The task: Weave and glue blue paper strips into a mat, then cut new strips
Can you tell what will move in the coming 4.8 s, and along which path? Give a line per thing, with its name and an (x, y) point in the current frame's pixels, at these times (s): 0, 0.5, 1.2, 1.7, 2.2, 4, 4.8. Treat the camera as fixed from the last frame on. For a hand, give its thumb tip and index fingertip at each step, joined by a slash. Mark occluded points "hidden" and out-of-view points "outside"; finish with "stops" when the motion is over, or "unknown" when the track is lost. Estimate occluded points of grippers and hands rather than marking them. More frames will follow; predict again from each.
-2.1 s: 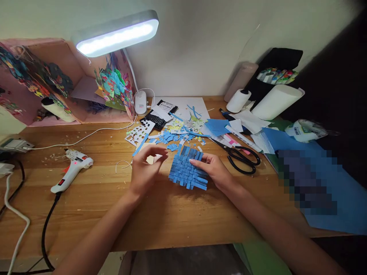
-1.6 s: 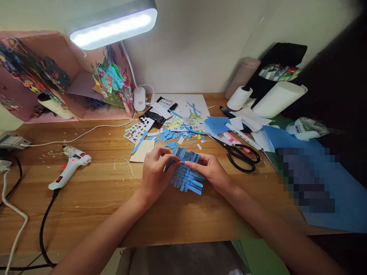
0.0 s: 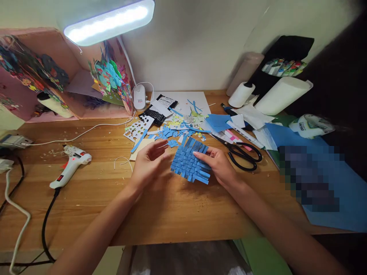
blue woven paper mat: (190, 160) (192, 155) (187, 164) (189, 163) (184, 172) stops
left hand: (172, 153)/(169, 142) (174, 158)/(174, 165) (177, 161)/(169, 171) (159, 146)/(156, 148) (181, 163)/(173, 163) (183, 162)/(179, 169) (175, 157)/(176, 166)
right hand: (194, 154)/(192, 154) (197, 149)/(195, 150) (188, 157)/(187, 157) (191, 156)/(190, 156) (184, 164)/(182, 165) (185, 163)/(183, 161) (186, 165)/(185, 164)

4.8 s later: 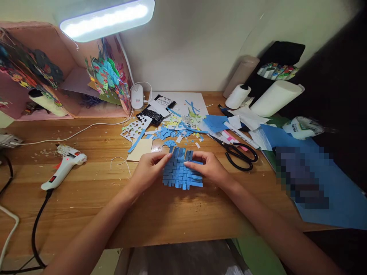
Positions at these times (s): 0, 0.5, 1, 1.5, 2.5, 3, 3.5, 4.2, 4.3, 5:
blue woven paper mat: (181, 169) (185, 177) (182, 182) (180, 184) (181, 162) (184, 173) (188, 175) (182, 182) (182, 182) (183, 185)
left hand: (173, 156)/(174, 165) (178, 162)/(175, 170) (179, 162)/(178, 174) (180, 164)/(176, 170) (172, 155)/(169, 158) (176, 163)/(169, 173) (145, 137)/(146, 138) (178, 166)/(171, 179) (177, 166)/(173, 177) (181, 171)/(174, 175)
right hand: (185, 164)/(183, 163) (190, 155)/(187, 150) (186, 160)/(190, 162) (185, 163)/(186, 163) (190, 156)/(186, 155) (185, 166)/(182, 163) (188, 166)/(187, 166) (182, 174)/(180, 173) stops

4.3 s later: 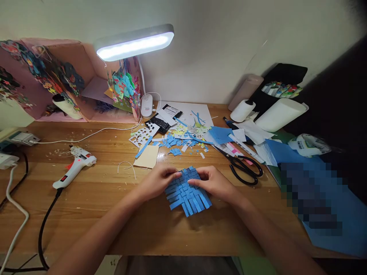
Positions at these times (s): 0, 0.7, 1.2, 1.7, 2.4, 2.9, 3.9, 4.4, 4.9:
blue woven paper mat: (187, 191) (187, 195) (187, 195) (187, 188) (194, 166) (194, 164) (193, 163) (191, 168) (199, 159)
left hand: (183, 174)/(177, 185) (186, 180)/(178, 183) (165, 160)/(166, 164) (156, 155)/(163, 154) (170, 154)/(184, 175) (188, 170)/(181, 179) (174, 163)/(190, 179) (192, 176)/(189, 174) (188, 176)/(188, 176)
right hand: (188, 183)/(186, 182) (187, 185)/(184, 185) (188, 187)/(185, 187) (189, 180)/(187, 179) (200, 162)/(198, 160) (202, 159)/(201, 157) (198, 162)/(198, 158) (190, 170)/(192, 165) (200, 160)/(200, 155)

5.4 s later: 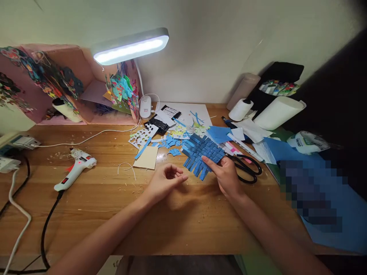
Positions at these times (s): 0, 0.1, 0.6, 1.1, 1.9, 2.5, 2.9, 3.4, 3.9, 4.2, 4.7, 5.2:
blue woven paper mat: (202, 154) (204, 153) (197, 162) (198, 160) (198, 160) (195, 160) (183, 166) (184, 167) (181, 166) (178, 160) (189, 168) (187, 174)
left hand: (188, 175)/(183, 174) (188, 176)/(183, 176) (183, 166)/(179, 165) (188, 174)/(180, 167) (179, 167)/(179, 167) (181, 166)/(175, 156) (183, 168)/(182, 167) (183, 167)/(182, 165) (179, 163)/(178, 162) (177, 160)/(174, 158) (184, 167)/(187, 169) (186, 171)/(183, 178)
right hand: (203, 157)/(202, 153) (205, 156)/(204, 150) (203, 156)/(210, 145) (183, 178)/(183, 180) (220, 146)/(216, 143) (201, 161)/(205, 156) (187, 172)/(184, 175) (186, 173)/(186, 179) (186, 180)/(186, 182) (187, 171)/(185, 176) (201, 158)/(202, 166) (191, 169)/(188, 166)

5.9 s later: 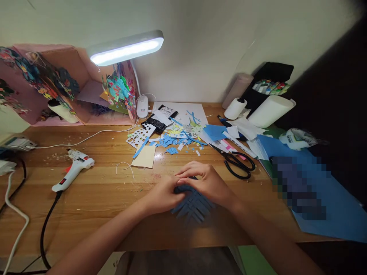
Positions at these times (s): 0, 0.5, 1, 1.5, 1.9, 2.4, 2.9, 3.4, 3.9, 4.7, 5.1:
blue woven paper mat: (192, 202) (184, 177) (179, 165) (175, 164) (187, 180) (185, 181) (185, 181) (185, 181) (183, 181) (182, 169) (181, 169)
left hand: (185, 193)/(194, 195) (180, 165)/(180, 178) (173, 156)/(174, 168) (177, 163)/(173, 159) (179, 171)/(164, 145) (183, 179)/(181, 173) (184, 178)/(183, 174) (184, 177)/(182, 170) (179, 174)/(170, 163) (186, 171)/(183, 170) (185, 169)/(182, 171)
right hand: (177, 181)/(174, 182) (220, 139)/(224, 143) (190, 159)/(184, 161) (186, 169)/(183, 165) (192, 170)/(189, 170) (188, 178)/(186, 172) (188, 176)/(187, 173) (187, 177)/(186, 170) (190, 173)/(189, 168) (191, 167)/(190, 160) (189, 174)/(191, 161)

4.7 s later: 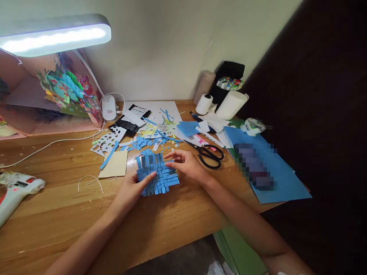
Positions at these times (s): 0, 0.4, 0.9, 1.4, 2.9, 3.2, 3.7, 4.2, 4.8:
blue woven paper mat: (157, 173) (155, 172) (140, 161) (128, 157) (135, 161) (139, 164) (140, 165) (140, 168) (144, 170)
black-handled scissors: (204, 152) (204, 152) (204, 153) (187, 156) (163, 191) (165, 187) (164, 192) (165, 190) (167, 189)
left hand: (159, 174)/(158, 173) (158, 172)/(158, 174) (140, 160)/(142, 159) (128, 155)/(131, 158) (135, 159)/(136, 165) (139, 161)/(142, 165) (142, 163)/(143, 165) (142, 166)/(140, 175) (147, 167)/(146, 176)
right hand: (165, 169)/(164, 161) (163, 177)/(166, 162) (211, 159)/(212, 154) (190, 154)/(183, 165) (173, 186)/(157, 202) (173, 182)/(158, 200) (171, 188)/(158, 204) (170, 184)/(157, 203) (171, 182)/(159, 202)

